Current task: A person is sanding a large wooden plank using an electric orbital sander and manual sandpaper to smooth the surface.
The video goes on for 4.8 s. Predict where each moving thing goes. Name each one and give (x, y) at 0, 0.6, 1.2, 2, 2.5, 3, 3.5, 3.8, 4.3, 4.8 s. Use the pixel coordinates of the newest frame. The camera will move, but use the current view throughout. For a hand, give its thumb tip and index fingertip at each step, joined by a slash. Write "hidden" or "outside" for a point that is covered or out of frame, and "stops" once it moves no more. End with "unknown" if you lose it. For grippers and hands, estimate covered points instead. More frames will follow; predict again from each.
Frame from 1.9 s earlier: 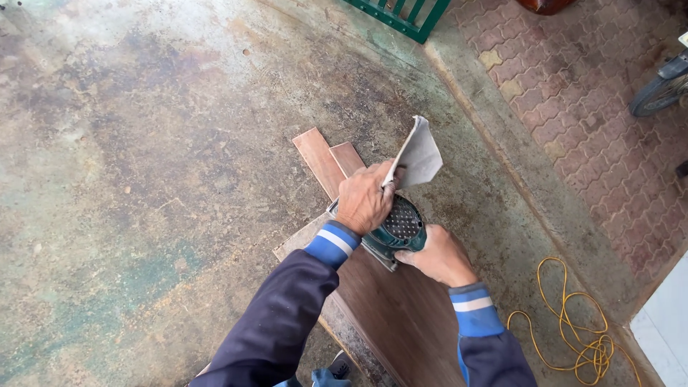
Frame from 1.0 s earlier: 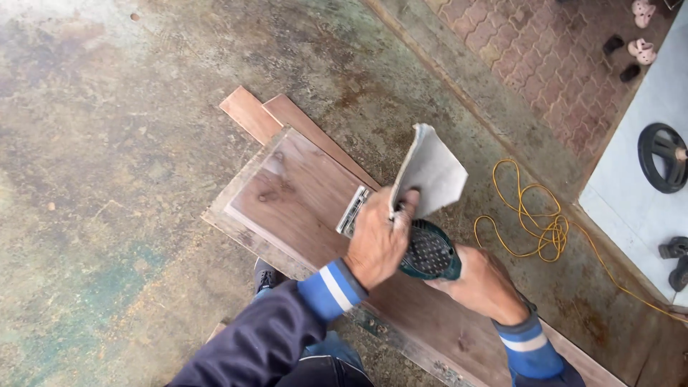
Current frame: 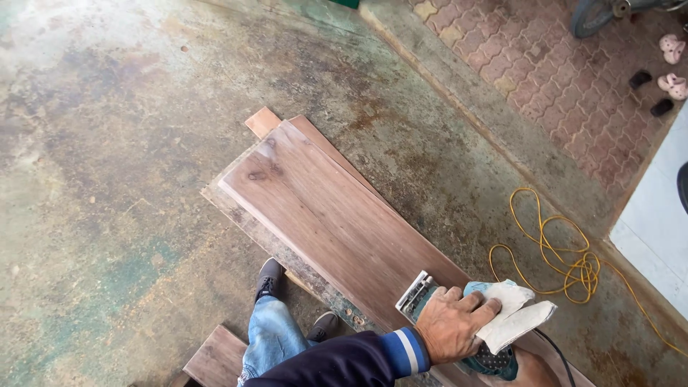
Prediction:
teal electric orbital sander: (471, 331) (401, 275) (284, 193) (226, 142) (414, 311) (465, 348) (418, 310) (363, 272) (240, 179) (157, 120)
bundle of folded grey-blue sandpaper sheets: (512, 317) (427, 237) (286, 129) (202, 61) (440, 256) (510, 326) (448, 275) (381, 227) (240, 109) (130, 37)
left hand: (485, 335)/(497, 302) (401, 263)/(414, 229) (271, 149)/(274, 140) (191, 84)/(201, 85) (413, 271)/(418, 256) (480, 346)/(492, 310) (419, 298)/(431, 264) (352, 248)/(363, 217) (222, 129)/(227, 120) (116, 55)/(125, 61)
right hand: (482, 370)/(489, 331) (419, 308)/(430, 283) (304, 223)/(317, 211) (248, 181)/(264, 165) (436, 360)/(446, 339) outside/(491, 349) (435, 348)/(441, 315) (384, 308)/(398, 291) (261, 208)/(275, 192) (186, 158)/(207, 144)

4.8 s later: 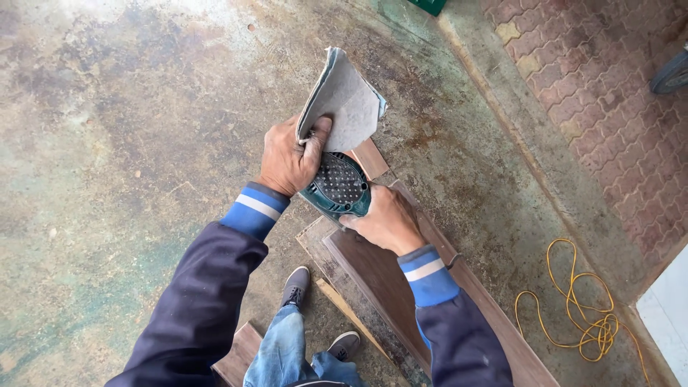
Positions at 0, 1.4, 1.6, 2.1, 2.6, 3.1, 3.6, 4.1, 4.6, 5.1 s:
teal electric orbital sander: (333, 185) outside outside (484, 365) (383, 254) (323, 191) (497, 358) outside outside outside
bundle of folded grey-blue sandpaper sheets: (343, 104) outside outside (531, 333) (390, 192) (297, 109) (531, 306) outside outside (547, 369)
left hand: (327, 124)/(325, 126) outside outside (503, 351)/(507, 338) (377, 209)/(376, 202) (297, 130)/(296, 118) (505, 321)/(510, 307) outside outside (523, 384)/(526, 368)
right hand: (345, 221)/(362, 204) outside outside outside/(500, 371) (392, 286)/(402, 266) (349, 227)/(358, 210) outside/(502, 362) outside outside outside/(499, 374)

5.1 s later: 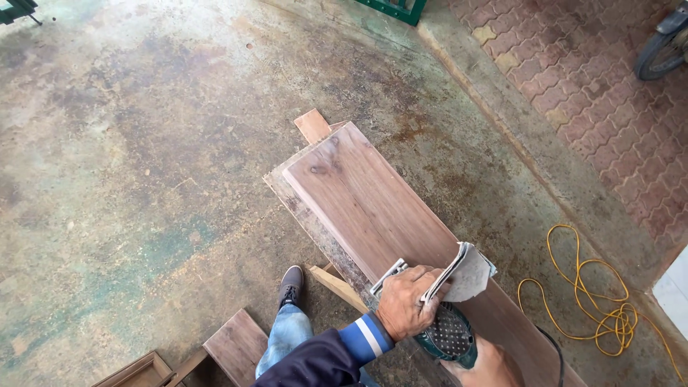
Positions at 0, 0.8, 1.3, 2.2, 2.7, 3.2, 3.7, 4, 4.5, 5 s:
teal electric orbital sander: (432, 320) (275, 157) (258, 127) (558, 368) (555, 349) (492, 260) (380, 148) (321, 96) (345, 112) (539, 356)
bundle of folded grey-blue sandpaper sheets: (463, 274) (275, 94) (242, 56) (625, 319) (618, 307) (528, 204) (394, 90) (322, 35) (333, 42) (438, 183)
left hand: (442, 290)/(446, 276) (264, 107)/(269, 109) (238, 73)/(238, 83) (601, 332)/(594, 323) (586, 330)/(600, 303) (510, 223)/(513, 210) (382, 102)/(383, 106) (316, 47)/(314, 65) (333, 58)/(333, 68) (432, 189)/(427, 208)
right hand: (442, 359)/(458, 326) (295, 193)/(308, 179) (280, 169)/(294, 151) outside outside/(556, 363) (499, 302)/(511, 290) (392, 191)/(403, 180) (336, 136)/(348, 128) (354, 153)/(361, 142) outside

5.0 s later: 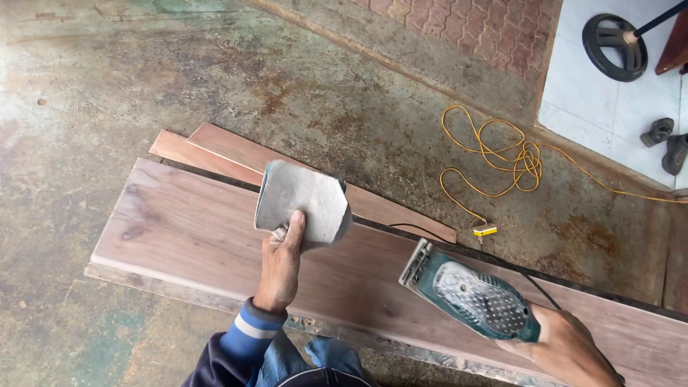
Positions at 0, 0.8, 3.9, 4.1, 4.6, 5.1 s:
teal electric orbital sander: (473, 298) (504, 373) stops
bundle of folded grey-blue sandpaper sheets: (303, 204) (426, 316) (134, 212) (134, 221) (147, 241) (101, 251)
single folded grey sandpaper piece: hidden hidden (378, 298) (218, 233) (224, 230) (292, 244)
left hand: (298, 218)/(308, 233) (424, 326)/(419, 333) (144, 224)/(149, 211) (147, 235)/(151, 223) (138, 285)/(169, 228) (125, 259)/(95, 238)
right hand: (495, 343)/(503, 315) (566, 365)/(590, 314) (349, 277)/(381, 279) (195, 248)/(214, 221) (184, 255)/(204, 220) (251, 271)/(268, 237)

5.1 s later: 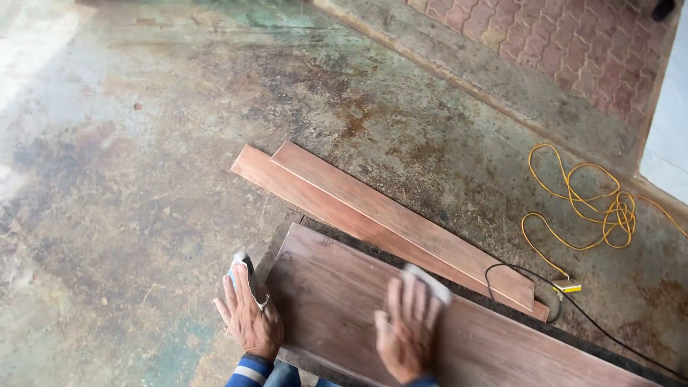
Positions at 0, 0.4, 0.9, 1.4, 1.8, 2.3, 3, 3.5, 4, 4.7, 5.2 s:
bundle of folded grey-blue sandpaper sheets: (244, 279) (202, 290) (201, 300) (188, 304) (197, 304) (192, 303) (191, 298) (195, 284) (227, 231) (220, 204) (248, 217)
single folded grey sandpaper piece: (426, 290) (362, 260) (326, 263) (380, 338) (242, 233) (259, 271) (231, 256) (554, 363) (406, 356) outside (309, 291)
left hand: (264, 289)/(239, 265) (225, 296)/(191, 277) (230, 313)/(191, 290) (222, 313)/(178, 292) (229, 313)/(187, 292) (221, 313)/(179, 292) (222, 304)/(179, 290) (221, 302)/(185, 274) (234, 258)/(225, 222) (229, 222)/(220, 192) (254, 231)/(253, 201)
right hand: (379, 311)/(400, 279) (344, 300)/(341, 264) (308, 292)/(306, 254) (359, 370)/(357, 336) (233, 266)/(226, 228) (251, 314)/(235, 277) (229, 296)/(211, 262) (513, 348)/(545, 337) (364, 361)/(390, 342) outside (268, 304)/(304, 283)

